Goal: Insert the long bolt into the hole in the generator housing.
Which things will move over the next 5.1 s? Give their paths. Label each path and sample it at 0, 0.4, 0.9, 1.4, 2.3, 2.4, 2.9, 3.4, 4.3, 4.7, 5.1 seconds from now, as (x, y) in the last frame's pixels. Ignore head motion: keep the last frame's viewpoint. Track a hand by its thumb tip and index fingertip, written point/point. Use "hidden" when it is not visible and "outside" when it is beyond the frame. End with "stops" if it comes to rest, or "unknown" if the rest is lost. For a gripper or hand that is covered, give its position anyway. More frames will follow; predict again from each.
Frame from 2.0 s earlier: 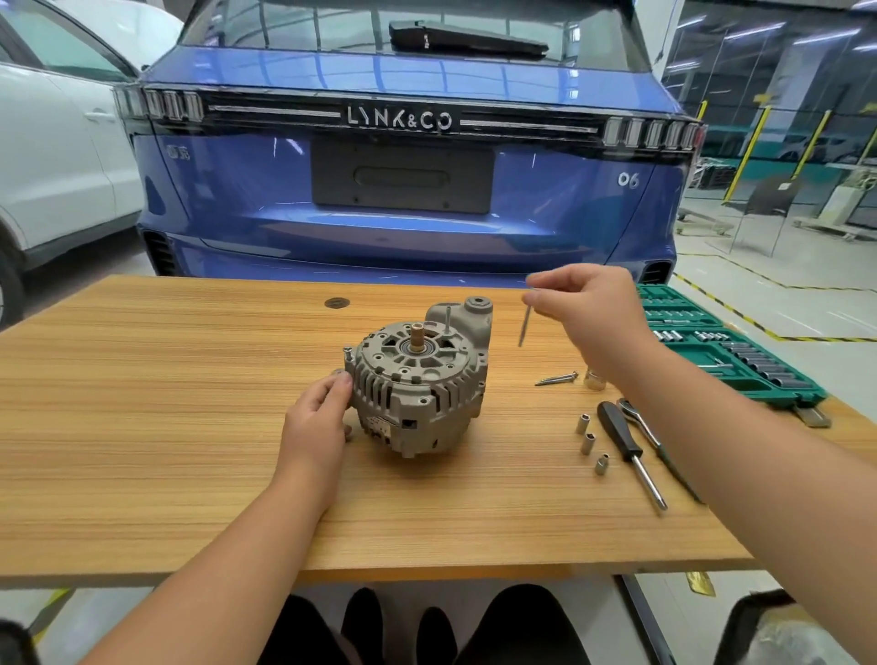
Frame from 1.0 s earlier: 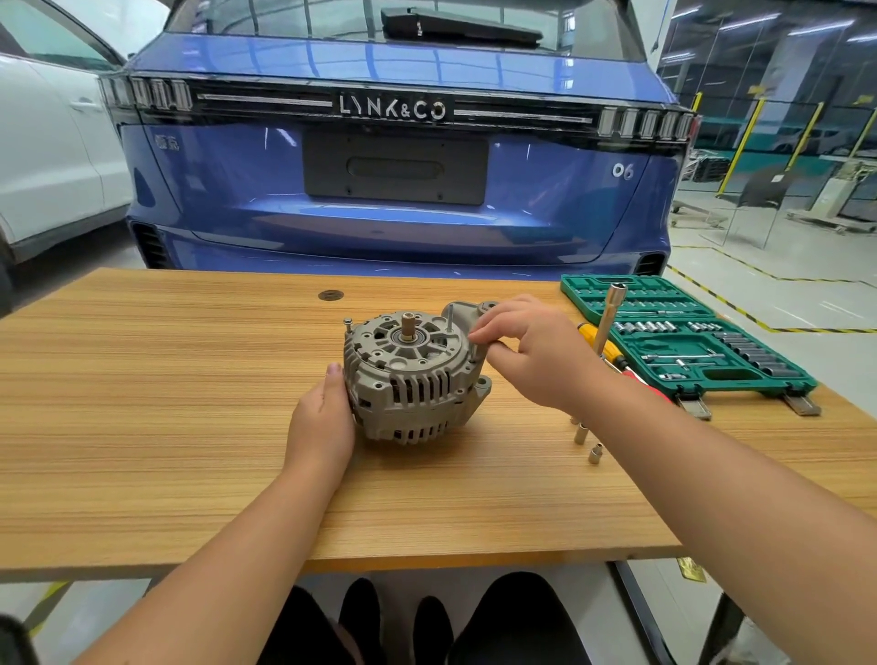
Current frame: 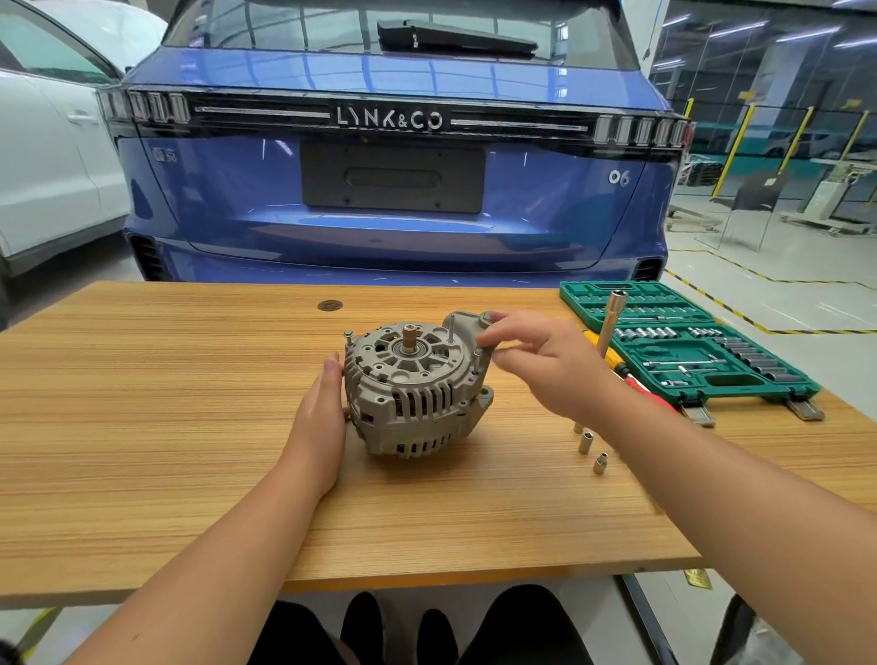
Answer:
long silver bolt: (480, 359) (456, 342) stops
long silver bolt: (545, 382) (545, 382) (545, 382) (543, 394) (483, 367) (447, 367) (408, 399) (425, 407) (443, 374) stops
long silver bolt: (556, 377) (556, 377) (556, 377) (556, 377) (556, 377) hidden hidden hidden (538, 407) (524, 344) (448, 310)
left hand: (329, 353)/(350, 348) (323, 353)/(348, 348) (333, 356)/(361, 361) (333, 356)/(360, 364) (343, 376)/(339, 384) (342, 379)/(339, 386) (342, 379)/(337, 384) (341, 378)/(344, 379) (286, 377)/(325, 403) (321, 415)/(311, 460) (407, 467)/(391, 494)
right hand: (492, 350)/(468, 339) (569, 366)/(550, 366) (565, 381)/(555, 383) (571, 392)/(551, 390) (482, 319)/(488, 304) (449, 329)/(451, 318) (430, 369)/(423, 362) (461, 382)/(430, 371) (557, 407)/(551, 407) (529, 344)/(529, 340) (467, 295)/(471, 275)

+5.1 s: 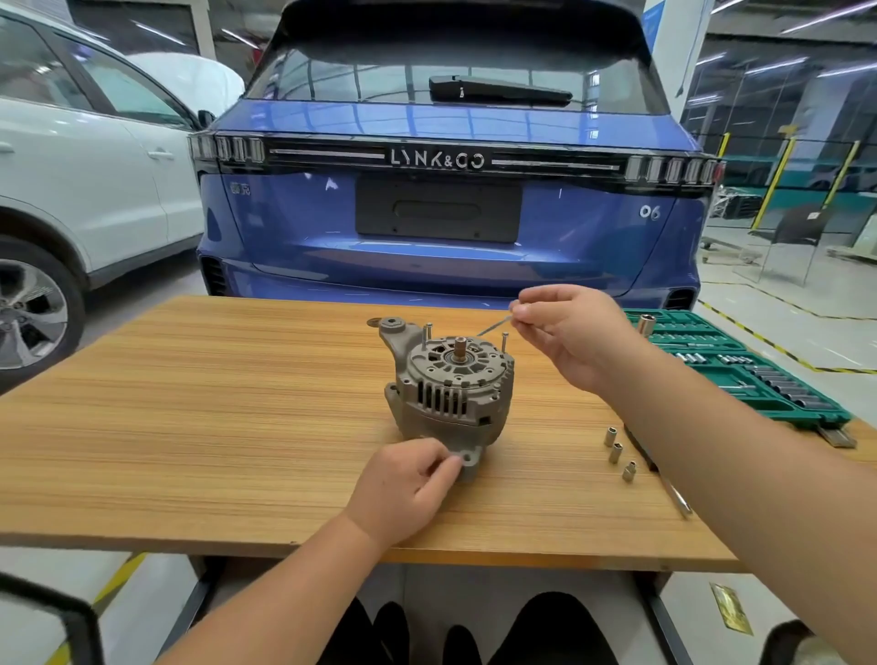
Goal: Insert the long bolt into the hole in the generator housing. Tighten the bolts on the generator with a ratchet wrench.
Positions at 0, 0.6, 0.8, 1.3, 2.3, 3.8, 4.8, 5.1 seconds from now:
gray metal generator: (454, 392) (443, 405) (442, 406) (441, 405) (444, 394) (454, 380) stops
long silver bolt: (495, 325) (421, 366) (419, 369) (429, 386) (455, 388) (435, 372) stops
black-handled socket driver: (655, 469) (655, 469) (655, 469) (655, 469) (655, 469) (655, 458) (656, 379) (647, 379)
left hand: (459, 455)/(443, 480) (459, 445)/(398, 379) (448, 435)/(398, 388) (440, 427)/(405, 397) (451, 426)/(416, 421) (599, 430)/(594, 421) (620, 450)/(612, 436) (626, 448)/(613, 438)
right hand: (514, 311)/(517, 295) (425, 340)/(418, 328) (424, 339)/(417, 330) (430, 369)/(418, 361) (479, 376)/(451, 371) (634, 446)/(649, 439) (636, 378)/(661, 320) (627, 383)/(642, 323)

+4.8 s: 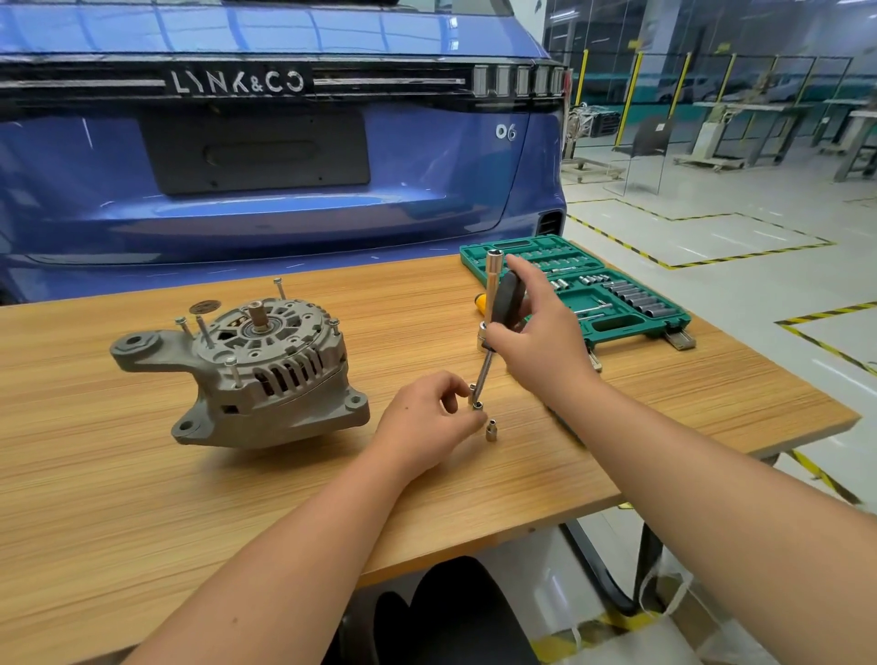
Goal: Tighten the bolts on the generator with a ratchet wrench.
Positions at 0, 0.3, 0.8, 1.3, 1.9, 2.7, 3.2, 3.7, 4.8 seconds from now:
black-handled socket driver: (497, 329) (485, 332) (492, 317) (480, 329) (474, 332) (453, 345) (436, 371) (400, 407) (400, 412)
green-handled ratchet wrench: hidden hidden hidden hidden hidden (552, 395) (536, 372) (482, 358) (481, 373)
left hand: (483, 409)/(473, 396) (490, 405)/(479, 395) (485, 402)/(481, 397) (465, 391)/(462, 375) (477, 387)/(468, 397) (458, 386)/(455, 397) (447, 415)/(442, 430) (421, 440)/(411, 458) (419, 449)/(414, 471)
right hand: (486, 327)/(502, 255) (477, 335)/(481, 263) (489, 316)/(499, 246) (472, 326)/(473, 260) (472, 333)/(465, 272) (544, 394)/(549, 391) (505, 348)/(490, 319) (435, 336)/(392, 291) (445, 357)/(386, 325)

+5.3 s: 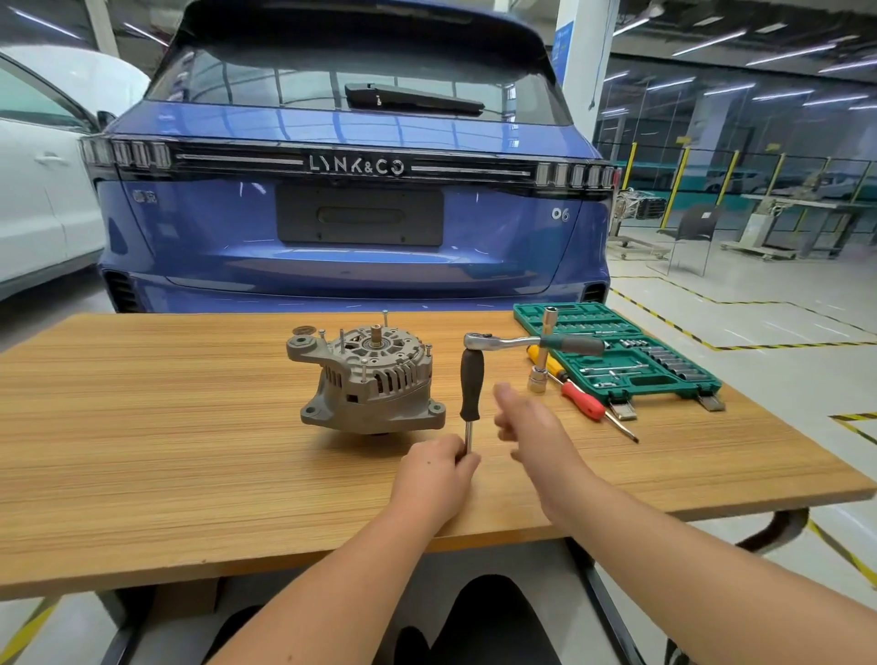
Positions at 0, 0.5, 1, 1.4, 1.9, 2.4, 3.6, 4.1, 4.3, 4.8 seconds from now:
black-handled socket driver: (470, 398) (484, 402) (462, 403) (425, 360) (390, 268) (398, 268) (395, 268) (400, 268) (400, 269) (392, 268)
green-handled ratchet wrench: (537, 343) (543, 349) (505, 322) (505, 279) (470, 183) (472, 186) (472, 216) (478, 199) (477, 191) (469, 210)
small silver socket: hidden hidden hidden (413, 443) (378, 349) (383, 348) (390, 344) stops
left hand: (475, 445)/(468, 458) (478, 450)/(467, 465) (471, 443)/(460, 465) (370, 400)/(314, 373) (356, 430)/(324, 389) (349, 433)/(334, 404) (326, 394)/(314, 383) (409, 335)/(407, 352) (397, 376)/(403, 358) (400, 370)/(400, 343)
right hand: (487, 381)/(487, 410) (507, 336)/(461, 350) (454, 336)/(434, 357) (426, 272)/(403, 287) (400, 177)/(380, 191) (407, 179)/(387, 193) (399, 172)/(380, 189) (404, 182)/(380, 191) (401, 181)/(380, 191) (387, 180)/(375, 192)

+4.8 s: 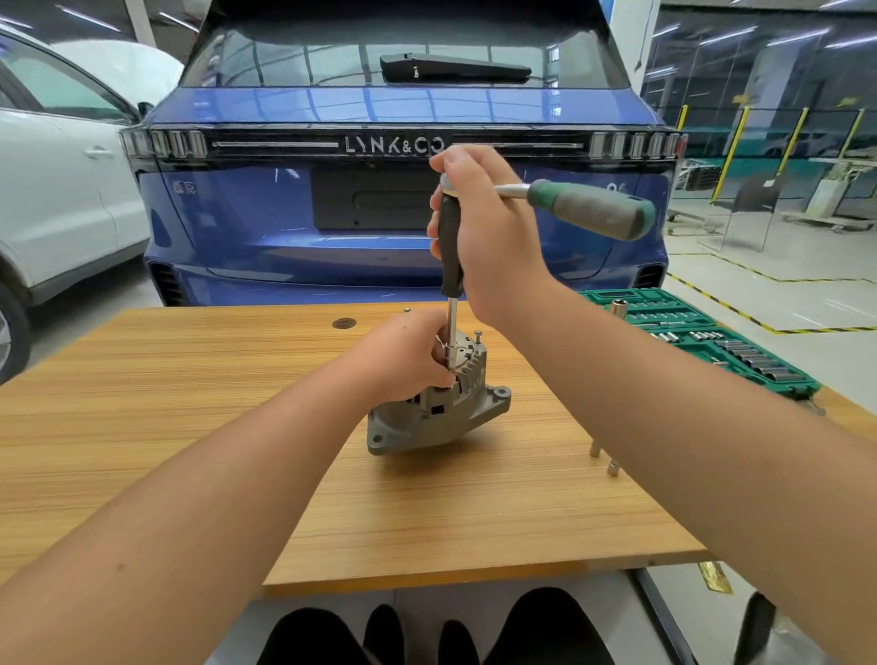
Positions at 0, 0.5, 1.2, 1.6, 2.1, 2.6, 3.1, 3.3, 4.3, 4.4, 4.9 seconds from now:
black-handled socket driver: (451, 267) (445, 268) (460, 267) (425, 271) (457, 269) (455, 269) (554, 303) (590, 318) (654, 355) (640, 365) (616, 377)
green-handled ratchet wrench: (545, 196) (516, 180) (509, 181) (458, 167) (555, 182) (564, 184) (685, 258) (726, 284) (777, 308) (756, 316) (721, 327)
small silver socket: (451, 355) (450, 358) (446, 359) (439, 361) (443, 360) (445, 358) (495, 387) (510, 393) (561, 414) (563, 415) (581, 419)
left hand: (453, 377)/(453, 347) (454, 377)/(452, 351) (449, 384)/(456, 346) (446, 384)/(450, 358) (446, 383)/(452, 355) (450, 382)/(451, 353) (500, 373)/(475, 350) (546, 390)/(529, 402) (568, 411)/(567, 423) (568, 414)/(561, 419) (582, 420)/(578, 404)
right hand: (446, 162)/(431, 177) (437, 160)/(428, 184) (461, 167)/(449, 192) (398, 169)/(389, 207) (472, 162)/(449, 197) (464, 163)/(444, 200) (604, 203)/(584, 228) (649, 225)/(629, 245) (687, 278)/(674, 295) (662, 288)/(650, 308) (629, 308)/(616, 326)

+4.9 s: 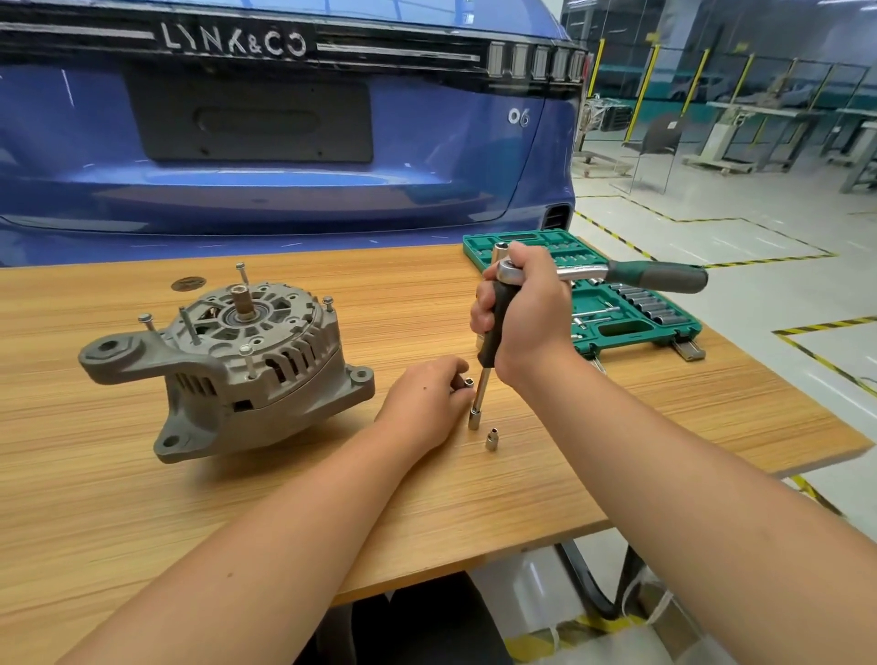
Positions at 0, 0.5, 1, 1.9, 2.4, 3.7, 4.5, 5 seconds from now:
black-handled socket driver: (492, 340) (487, 346) (478, 352) (230, 193) (205, 202) (198, 202) (180, 203) (216, 192)
green-handled ratchet wrench: (606, 273) (605, 290) (590, 303) (387, 36) (351, 35) (264, 31) outside outside
small silver socket: (474, 420) (476, 419) (471, 422) (202, 342) (196, 349) (201, 346) (201, 343) (219, 336)
left hand: (467, 386)/(465, 367) (482, 418)/(478, 416) (479, 416)/(472, 406) (244, 429)/(234, 382) (263, 402)/(248, 384) (265, 306)/(263, 338) (265, 306)/(267, 341) (274, 302)/(270, 335)
right hand: (505, 252)/(490, 276) (503, 253)/(493, 277) (488, 261)/(479, 291) (206, 6)/(186, 63) (162, 11)/(141, 68) (161, 14)/(107, 42) (25, 11)/(18, 35) (95, 9)/(81, 40)

